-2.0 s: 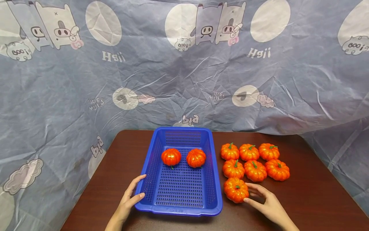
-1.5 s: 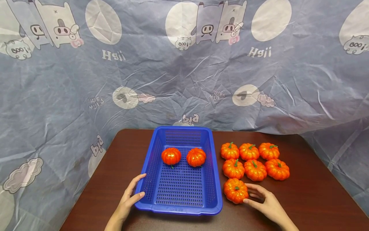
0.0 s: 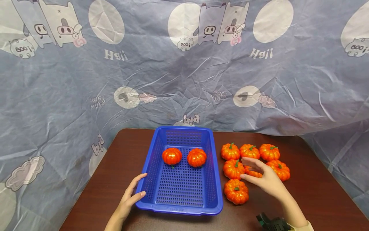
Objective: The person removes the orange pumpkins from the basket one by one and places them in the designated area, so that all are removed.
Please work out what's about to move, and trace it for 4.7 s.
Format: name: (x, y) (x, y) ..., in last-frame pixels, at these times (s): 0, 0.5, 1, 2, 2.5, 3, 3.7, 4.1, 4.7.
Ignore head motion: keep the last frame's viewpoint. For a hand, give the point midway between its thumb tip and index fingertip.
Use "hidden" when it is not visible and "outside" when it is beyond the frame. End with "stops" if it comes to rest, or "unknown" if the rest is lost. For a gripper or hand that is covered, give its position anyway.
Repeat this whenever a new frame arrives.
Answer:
orange toy pumpkin: (197, 157) (197, 157) (197, 157) (197, 157) (197, 157) (193, 160) (192, 161) (190, 162) (191, 152)
right hand: (247, 167) (230, 151) (209, 143) (191, 144) (190, 147) (192, 154) (194, 158) (192, 159) (195, 149)

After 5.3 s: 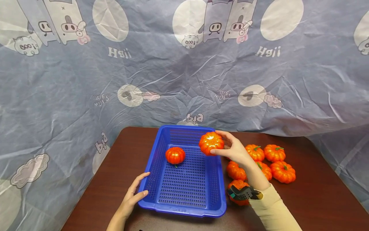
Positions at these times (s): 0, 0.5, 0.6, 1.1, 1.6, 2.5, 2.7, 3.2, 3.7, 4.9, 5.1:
orange toy pumpkin: (212, 144) (234, 148) (238, 149) (258, 168) (270, 179) (276, 188) (276, 189) (278, 192) (276, 194) (271, 194) (271, 193)
right hand: (218, 141) (242, 145) (247, 147) (267, 164) (281, 178) (287, 184) (286, 184) (283, 184) (278, 186) stops

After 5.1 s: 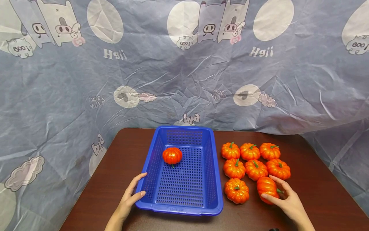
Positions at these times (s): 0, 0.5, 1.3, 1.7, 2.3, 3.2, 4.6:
right hand: (272, 185) (268, 186) (267, 188) (270, 184) (267, 164) (220, 127) (174, 142)

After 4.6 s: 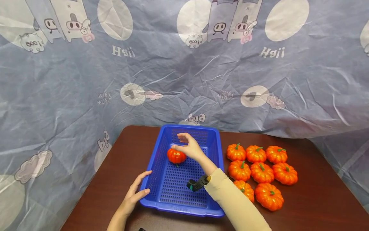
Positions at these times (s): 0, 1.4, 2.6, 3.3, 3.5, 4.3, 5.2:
orange toy pumpkin: (177, 155) (176, 153) (199, 134) (242, 145) (254, 149) (293, 170) (309, 188)
right hand: (179, 141) (181, 151) (208, 133) (252, 143) (264, 148) (306, 172) (317, 190)

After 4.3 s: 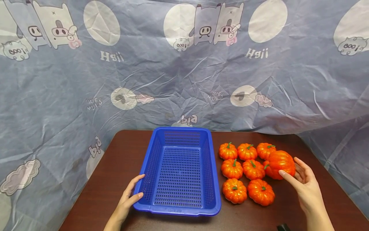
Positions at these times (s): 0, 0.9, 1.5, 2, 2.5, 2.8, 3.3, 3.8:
orange toy pumpkin: (281, 164) (297, 181) (299, 189) (296, 191) (291, 193) (289, 193) (287, 192) (286, 192)
right hand: (293, 165) (304, 182) (305, 190) (299, 191) (300, 194) (296, 194) stops

